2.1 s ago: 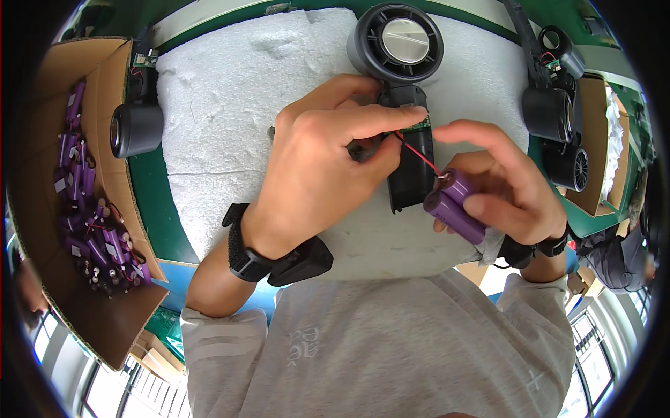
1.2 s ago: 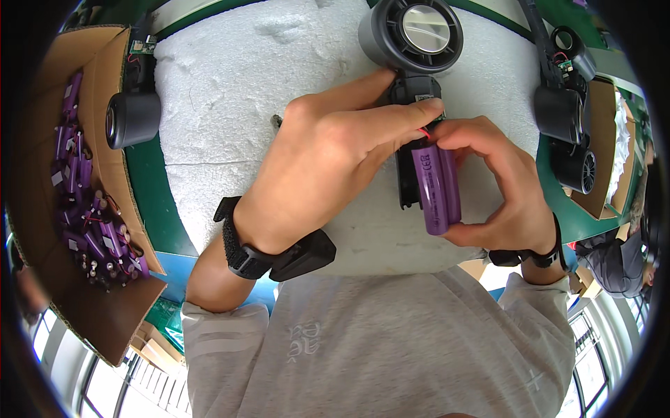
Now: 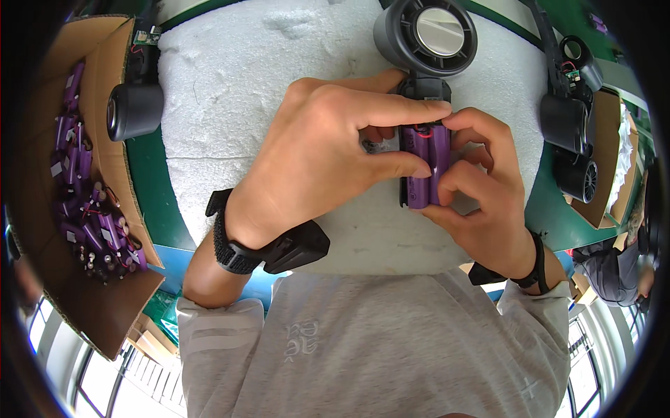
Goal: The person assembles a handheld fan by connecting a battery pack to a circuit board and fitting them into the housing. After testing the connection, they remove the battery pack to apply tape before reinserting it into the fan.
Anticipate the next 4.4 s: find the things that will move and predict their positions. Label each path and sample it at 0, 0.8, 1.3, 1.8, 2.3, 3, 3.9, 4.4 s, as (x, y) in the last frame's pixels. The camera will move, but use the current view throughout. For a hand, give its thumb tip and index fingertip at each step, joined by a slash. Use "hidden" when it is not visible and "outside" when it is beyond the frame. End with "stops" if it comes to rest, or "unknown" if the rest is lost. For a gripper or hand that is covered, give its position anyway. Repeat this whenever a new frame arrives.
black handheld fan housing: (426, 86) (430, 67) hidden hidden hidden hidden hidden hidden
purple battery pack: (427, 167) (432, 130) outside outside outside outside hidden hidden
black handheld fan housing: (137, 90) (137, 90) (137, 90) (356, 73) (407, 123) (421, 115) (441, 103) (449, 115)
purple battery pack: hidden hidden hidden hidden hidden (92, 57) (466, 161) (468, 171)
small green circuit board: (146, 37) (146, 37) (146, 37) (406, 130) (390, 167) (381, 148) (413, 143) (414, 150)
left hand: (402, 168)/(438, 109) (417, 154)/(442, 102) (164, 73)/(111, 71) (262, 126)/(266, 52) (79, 79)/(70, 68) (93, 71)/(83, 51) (414, 166)/(418, 127) (400, 156)/(430, 144)
right hand: (420, 207)/(445, 193) (424, 191)/(425, 132) (424, 94)/(408, 40) (479, 123)/(475, 53) (442, 154)/(431, 97) (447, 142)/(450, 97) (437, 149)/(440, 134) (438, 156)/(446, 149)

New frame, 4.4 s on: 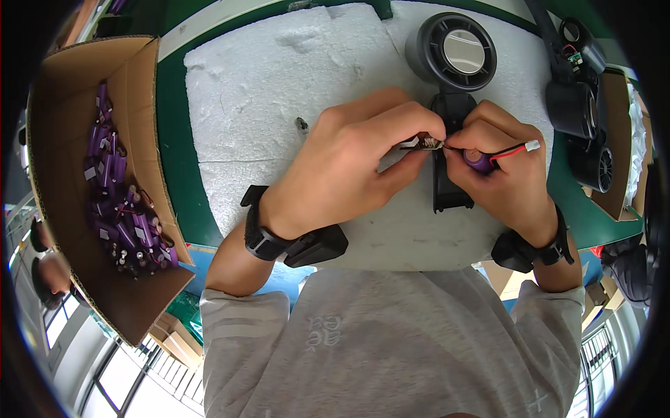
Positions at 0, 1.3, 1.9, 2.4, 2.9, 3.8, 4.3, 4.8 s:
black handheld fan housing: (454, 107) (453, 113) (453, 110) (449, 115) (452, 113) (448, 116) stops
purple battery pack: (478, 161) (493, 155) hidden hidden (474, 176) hidden hidden hidden
small green circuit board: (424, 143) (422, 125) (421, 136) (410, 132) stops
left hand: (411, 149)/(437, 134) (408, 149)/(429, 140) (434, 167)/(442, 140) (434, 159)/(435, 142) (412, 160)/(436, 121) (411, 150)/(422, 124) (416, 163)/(431, 123) (414, 164)/(427, 125)
right hand: (449, 149)/(455, 139) (503, 112)/(484, 120) (447, 159)/(452, 147) (453, 152)/(460, 140) (452, 143)/(461, 131) (448, 155)/(454, 143) (443, 163)/(446, 151) (443, 155)/(445, 147)

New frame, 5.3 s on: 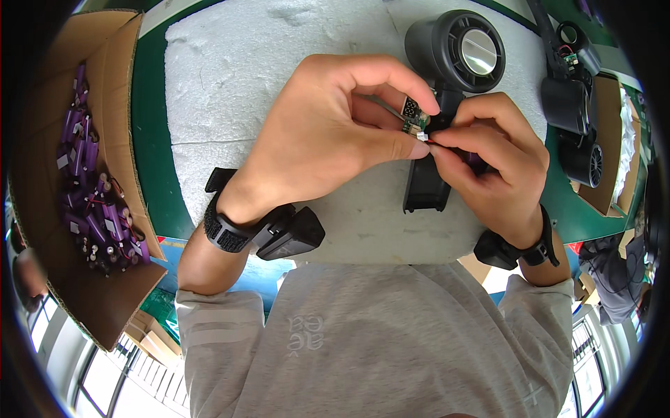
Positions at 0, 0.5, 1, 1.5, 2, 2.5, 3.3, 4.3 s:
black handheld fan housing: (448, 104) (445, 104) (449, 100) (452, 100) (449, 89) (447, 89) (448, 94) (447, 97)
purple battery pack: (476, 160) hidden hidden hidden (464, 176) stops
small green circuit board: (414, 116) (412, 112) (423, 116) (430, 112) (448, 107) (456, 107) (445, 110) (438, 115)
left hand: (408, 151)/(421, 109) (406, 146)/(426, 107) (407, 142)/(437, 105) (408, 136)/(436, 104) (404, 122)/(441, 89) (408, 119)/(444, 98) (416, 134)/(441, 93) (412, 133)/(425, 103)
right hand: (437, 143)/(444, 136) (436, 145)/(440, 132) (437, 138)/(443, 129) (438, 134)/(448, 127) (452, 123)/(465, 82) (452, 123)/(460, 84) (449, 120)/(457, 101) (452, 121)/(455, 102)

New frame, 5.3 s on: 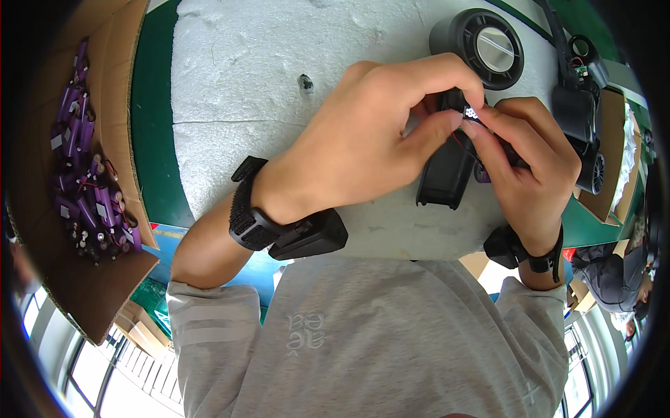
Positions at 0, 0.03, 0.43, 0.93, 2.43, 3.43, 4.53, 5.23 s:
black handheld fan housing: (461, 102) (459, 103) (463, 96) (444, 51) (441, 50) (431, 55) (442, 65) (442, 68)
purple battery pack: (483, 171) (483, 173) (490, 160) (486, 125) (476, 117) (478, 121) (494, 173) (494, 186)
small green circuit board: (469, 115) (470, 116) (455, 98) (433, 76) (433, 70) (428, 71) (444, 84) (456, 89)
left hand: (441, 128)/(469, 97) (441, 126)/(470, 98) (435, 119)/(471, 114) (404, 91)/(450, 66) (407, 87)/(443, 63) (402, 88)/(438, 65) (413, 96)/(451, 69) (416, 109)/(454, 77)
right hand: (471, 124)/(481, 108) (472, 124)/(483, 108) (471, 129)/(484, 105) (490, 147)/(506, 122) (489, 148)/(496, 140) (511, 135)/(526, 129) (491, 174)/(483, 111) (495, 254)/(482, 128)

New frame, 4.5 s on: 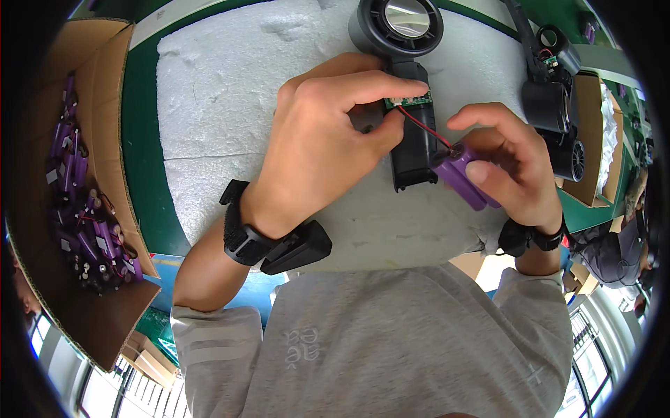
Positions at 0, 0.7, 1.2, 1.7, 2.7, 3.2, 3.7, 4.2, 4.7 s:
black handheld fan housing: (406, 82) (403, 90) (404, 86) (407, 82) (410, 88) (413, 80) (441, 72) hidden hidden
purple battery pack: (467, 178) (466, 198) (421, 170) (423, 165) (420, 153) (421, 148) (445, 127) outside outside
small green circuit board: (408, 100) (421, 103) hidden hidden (413, 111) (412, 115) (420, 105) hidden hidden
left hand: (381, 115)/(414, 85) (385, 127)/(417, 93) (379, 120)/(416, 97) (380, 120)/(415, 95) (396, 148)/(418, 96) (410, 150)/(427, 103) (413, 140)/(432, 95) (96, 97)/(82, 87) (52, 126)/(55, 129)
right hand: (464, 179)/(449, 121) (476, 254)/(448, 138) (433, 197)/(421, 137) (436, 205)/(431, 155) (421, 193)/(431, 131) (417, 128)/(429, 115) (432, 180)/(429, 126) (445, 99)/(454, 83) (426, 121)/(438, 118)

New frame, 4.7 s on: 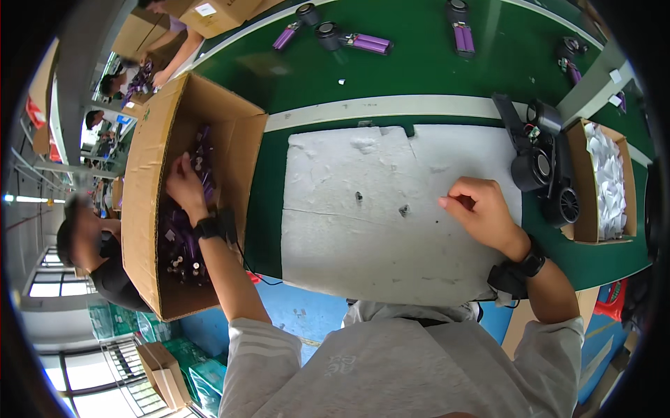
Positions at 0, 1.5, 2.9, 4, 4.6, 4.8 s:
purple battery pack: hidden (448, 185) (446, 192) (422, 171) (416, 169) (414, 167)
left hand: (190, 153)/(189, 156) (455, 195)/(455, 175) (460, 205)/(459, 177) (437, 170)/(441, 140) (426, 155)/(432, 138) (420, 154)/(428, 136)
right hand: (444, 203)/(453, 200) (450, 209)/(454, 221) (455, 219)/(453, 221) (476, 197)/(471, 206) (523, 149)/(534, 128) (521, 161)/(528, 132)

